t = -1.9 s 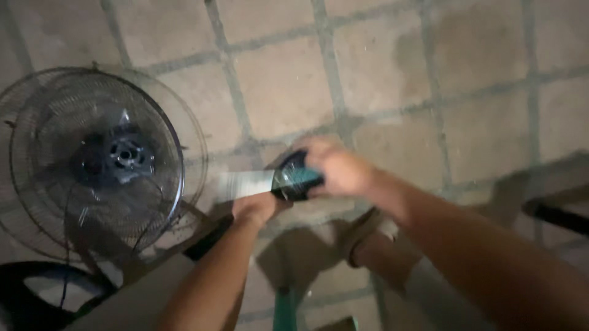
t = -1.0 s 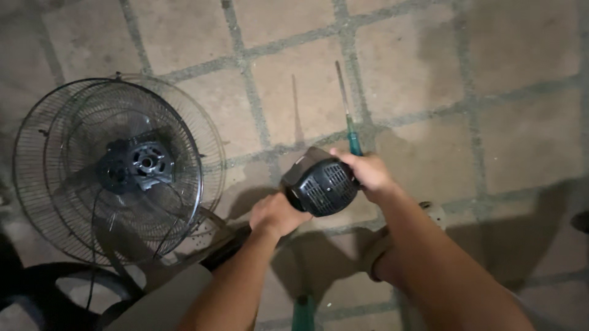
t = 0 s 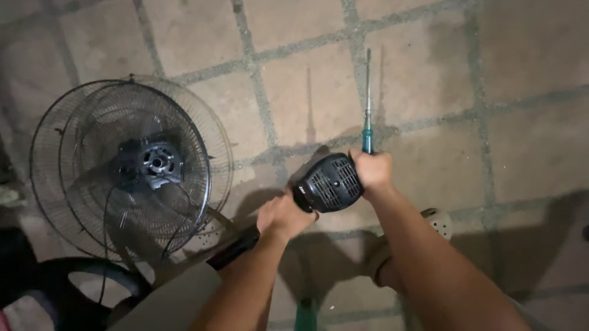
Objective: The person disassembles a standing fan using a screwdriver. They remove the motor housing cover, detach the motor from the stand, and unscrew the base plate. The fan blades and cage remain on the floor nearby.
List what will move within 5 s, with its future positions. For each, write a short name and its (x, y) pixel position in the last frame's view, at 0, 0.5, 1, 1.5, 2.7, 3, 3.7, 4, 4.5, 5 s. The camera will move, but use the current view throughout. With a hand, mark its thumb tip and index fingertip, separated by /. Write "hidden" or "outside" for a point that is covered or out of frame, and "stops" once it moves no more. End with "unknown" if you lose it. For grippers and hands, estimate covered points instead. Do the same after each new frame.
green-handled screwdriver: (367, 112) (363, 120) (402, 123) (394, 148) (371, 198) (374, 207) (371, 190) (393, 193) (352, 177) (352, 177)
black vented motor cover: (329, 182) (325, 192) (340, 227) (333, 221) (332, 211) (335, 212) (334, 204) (336, 210) (331, 210) (321, 208)
fan stand with motor: (236, 248) (234, 252) (235, 261) (231, 258) (231, 256) (234, 254) (235, 256) (236, 254) (228, 253) (227, 256)
small black oscillation knob: hidden hidden (366, 156) (351, 139) stops
left hand: (315, 216)/(290, 194) (315, 219)/(296, 205) (308, 230)/(298, 215) (311, 239)/(288, 205) (308, 235)/(290, 200) (309, 235)/(291, 202) (311, 232)/(289, 200) (311, 234)/(291, 199) (308, 233)/(287, 199) (308, 230)/(295, 203)
right hand: (352, 152)/(353, 163) (347, 158)/(351, 166) (374, 147)/(373, 161) (372, 172)/(373, 185) (345, 203)/(342, 214) (351, 200)/(346, 212) (354, 200)/(358, 210) (388, 199)/(381, 215) (362, 240)/(374, 202) (340, 243)/(330, 187)

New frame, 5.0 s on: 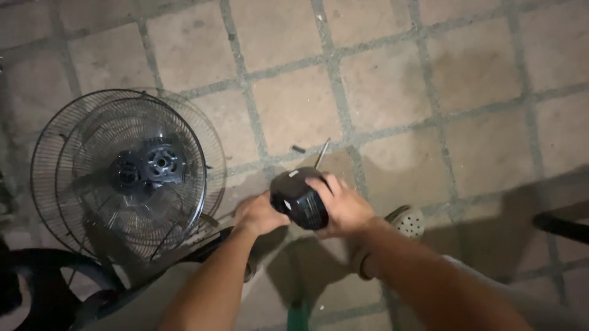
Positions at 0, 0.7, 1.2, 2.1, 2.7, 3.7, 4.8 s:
green-handled screwdriver: (322, 154) (322, 154) (320, 150) (326, 252) (269, 282) (188, 293) hidden
fan stand with motor: (210, 246) (193, 258) (193, 244) (206, 248) (206, 245) (208, 241) (212, 234)
left hand: (289, 220)/(277, 196) (287, 219)/(271, 181) (280, 219)/(267, 173) (292, 216)/(280, 170) (285, 220)/(277, 181) (288, 219)/(277, 175) (289, 216)/(272, 171)
right hand: (320, 230)/(310, 177) (343, 161)/(341, 170) (311, 188)/(318, 187) (343, 202)/(346, 198) (359, 276)/(361, 245) (348, 256)/(342, 230) (291, 214)/(287, 184)

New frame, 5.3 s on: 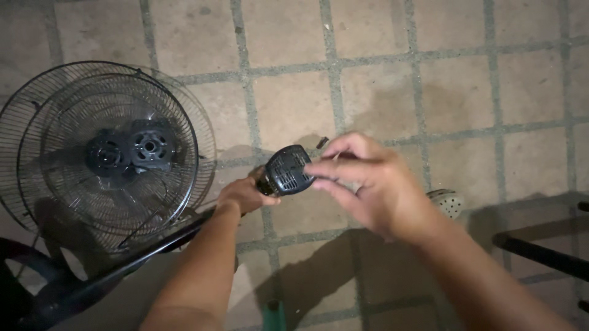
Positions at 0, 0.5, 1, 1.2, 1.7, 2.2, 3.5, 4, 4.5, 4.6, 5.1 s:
green-handled screwdriver: (318, 171) (322, 165) (315, 165) (312, 166) (310, 147) (313, 154) hidden (308, 153) (305, 160) (305, 161) (312, 165)
black vented motor cover: (290, 170) (294, 171) (295, 168) (295, 166) (296, 166) (298, 164) stops
fan stand with motor: (189, 230) (198, 236) (200, 234) (202, 230) (202, 229) (203, 227) (204, 223) stops
left hand: (279, 204)/(265, 165) (287, 202)/(265, 164) (288, 200)/(264, 162) (289, 200)/(265, 161) (290, 199)/(267, 160) (291, 199)/(267, 162) (291, 196)/(270, 160) stops
right hand: (315, 191)/(304, 170) (331, 176)/(328, 147) (327, 178)/(323, 149) (317, 182)/(312, 154) (299, 161)/(308, 131) (300, 167)/(297, 147) (328, 168)/(304, 139) (329, 168)/(303, 137) (317, 169)/(285, 148) (314, 168)/(293, 142) (318, 174)/(303, 131)

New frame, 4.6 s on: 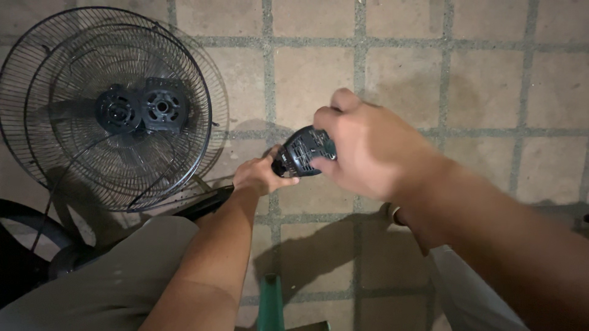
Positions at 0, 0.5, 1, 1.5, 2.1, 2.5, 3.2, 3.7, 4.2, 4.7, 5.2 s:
green-handled screwdriver: (329, 149) (334, 154) hidden hidden (355, 142) (357, 112) (270, 160) (326, 107) (353, 119) (349, 127) (364, 168)
black vented motor cover: (307, 151) (308, 150) (311, 147) (313, 144) (314, 145) (313, 147) (302, 153) (348, 125) (360, 138) (357, 147) (365, 153)
fan stand with motor: (207, 202) (206, 202) (210, 199) (210, 198) (208, 199) (207, 200) (203, 202) (203, 201) (199, 204) (197, 208) (191, 208)
left hand: (299, 185)/(278, 145) (298, 182)/(280, 144) (299, 181)/(278, 141) (299, 180)/(279, 141) (300, 179)/(278, 140) (297, 179)/(275, 137) (289, 184)/(269, 139) (286, 182)/(266, 141) (286, 183)/(264, 156) (284, 192)/(262, 154) (261, 185)/(255, 176)
right hand: (337, 158)/(318, 128) (341, 164)/(329, 118) (354, 129)/(356, 131) (373, 164)/(348, 126) (395, 144)/(405, 151) (379, 155)/(390, 146) (325, 172)/(301, 141) (359, 156)/(362, 113) (368, 161)/(379, 125) (356, 166)/(373, 135) (350, 191)/(367, 181)

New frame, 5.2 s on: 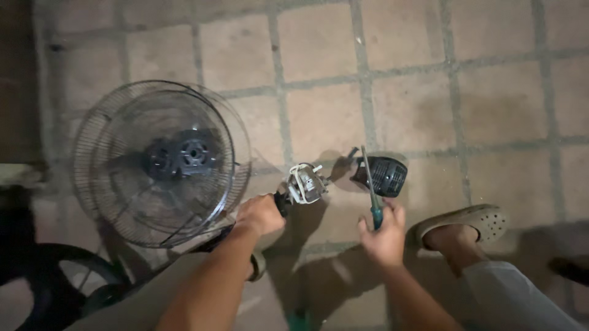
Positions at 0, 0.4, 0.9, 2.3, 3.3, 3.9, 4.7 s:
green-handled screwdriver: (373, 195) (340, 193) (322, 178) (534, 229) (387, 240) (401, 248) (434, 243)
fan stand with motor: (217, 239) (173, 252) (194, 135) (528, 167) (394, 138) (467, 199) (478, 202)
left hand: (277, 216)/(273, 208) (257, 206)/(251, 200) (194, 160)/(187, 142) unknown
right hand: (361, 218)/(377, 208) (309, 221)/(322, 227) (272, 211)/(281, 218) (455, 256)/(442, 250) (338, 278)/(359, 290) (357, 276)/(375, 291) (383, 264)/(397, 278)

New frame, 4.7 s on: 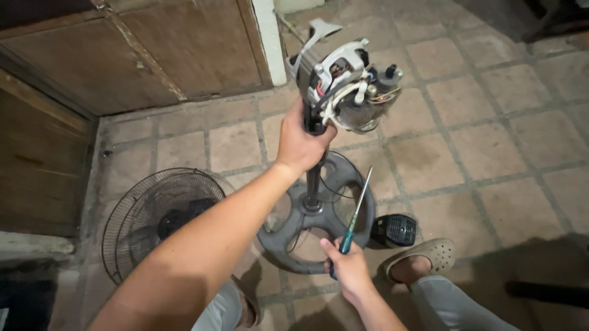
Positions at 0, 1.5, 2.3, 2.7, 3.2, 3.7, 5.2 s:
green-handled screwdriver: (352, 222) (386, 263) (356, 256) (345, 247) (338, 236) (341, 242) (328, 248)
fan stand with motor: (315, 165) (298, 187) (299, 178) (301, 183) (302, 183) (293, 185) (292, 174)
left hand: (333, 125)/(323, 103) (325, 163)/(294, 109) (313, 163)/(297, 119) (302, 151)/(283, 144) (296, 155)/(273, 148) (302, 167)/(303, 151) (281, 128)/(278, 116)
right hand: (323, 241)/(336, 252) (400, 311)/(384, 283) (368, 293)/(347, 273) (355, 285)/(339, 266) (343, 277)/(339, 281) (357, 286)/(337, 266) (339, 286)/(320, 268)

